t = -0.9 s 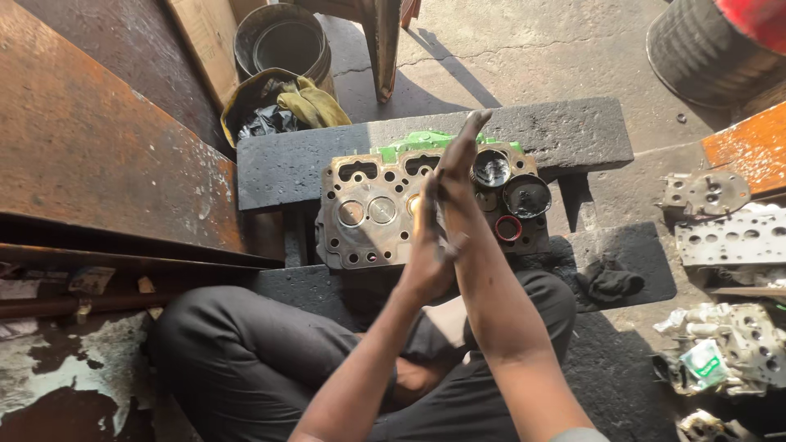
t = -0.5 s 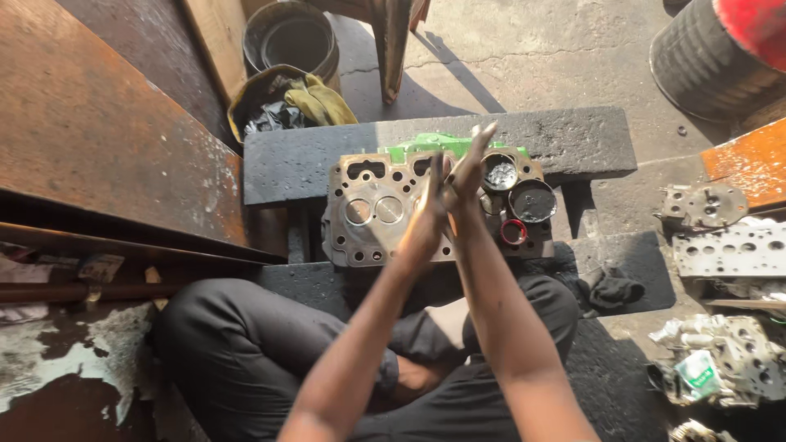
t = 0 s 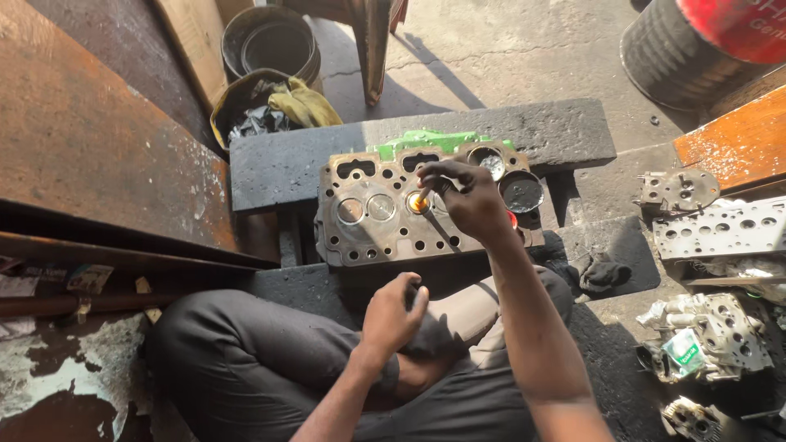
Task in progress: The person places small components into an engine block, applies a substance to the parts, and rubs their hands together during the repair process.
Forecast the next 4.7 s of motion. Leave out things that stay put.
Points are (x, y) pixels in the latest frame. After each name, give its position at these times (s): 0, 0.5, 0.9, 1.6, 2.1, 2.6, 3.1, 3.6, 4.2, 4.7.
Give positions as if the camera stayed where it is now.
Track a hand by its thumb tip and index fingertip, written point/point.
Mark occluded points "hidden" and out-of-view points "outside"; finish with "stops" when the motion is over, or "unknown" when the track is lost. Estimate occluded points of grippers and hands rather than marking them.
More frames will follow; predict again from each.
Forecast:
valve lapping stick with orange suction cup: (427, 189) (437, 206) (429, 197) (430, 194) (435, 197) (429, 193) (437, 205) (452, 190) (434, 193) (438, 203)
metal engine valve: (418, 205) (424, 222) (419, 211) (418, 207) (421, 211) (416, 208) (421, 221) (434, 206) (420, 209) (424, 217)
left hand: (429, 291)/(419, 279) (431, 316)/(423, 299) (417, 325)/(407, 309) (414, 318)/(403, 287) (412, 321)/(404, 291) (413, 319)/(405, 291) (414, 319)/(407, 299) (408, 306)/(408, 310) (421, 311)/(408, 300) (422, 314)/(409, 301)
right hand: (435, 187)/(428, 178) (435, 192)/(436, 180) (437, 191)/(432, 176) (437, 189)/(448, 180) (441, 189)/(438, 184) (446, 182)/(437, 179) (447, 185)/(445, 180) (472, 185)/(456, 182) (450, 180)/(446, 167) (446, 185)/(443, 176)

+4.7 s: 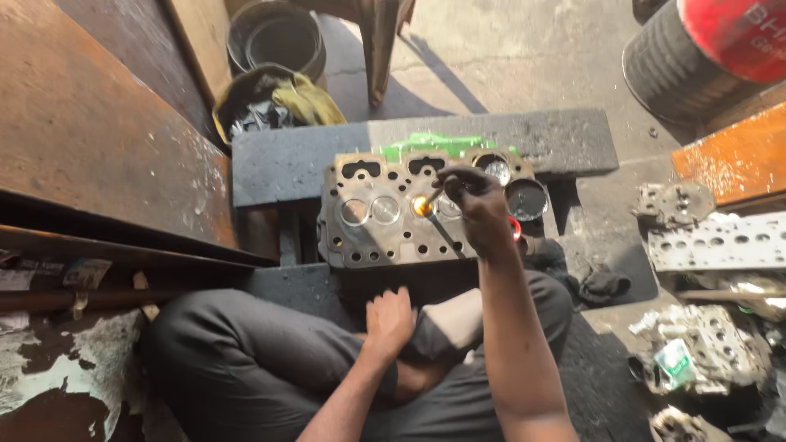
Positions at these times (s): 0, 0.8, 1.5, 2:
valve lapping stick with orange suction cup: (436, 194) (433, 180) (447, 178) (449, 185)
metal engine valve: (421, 207) (417, 192) (427, 189) (428, 198)
right hand: (445, 176)/(442, 166) (421, 187)/(437, 178) (457, 167)/(450, 159) (446, 173)/(440, 162)

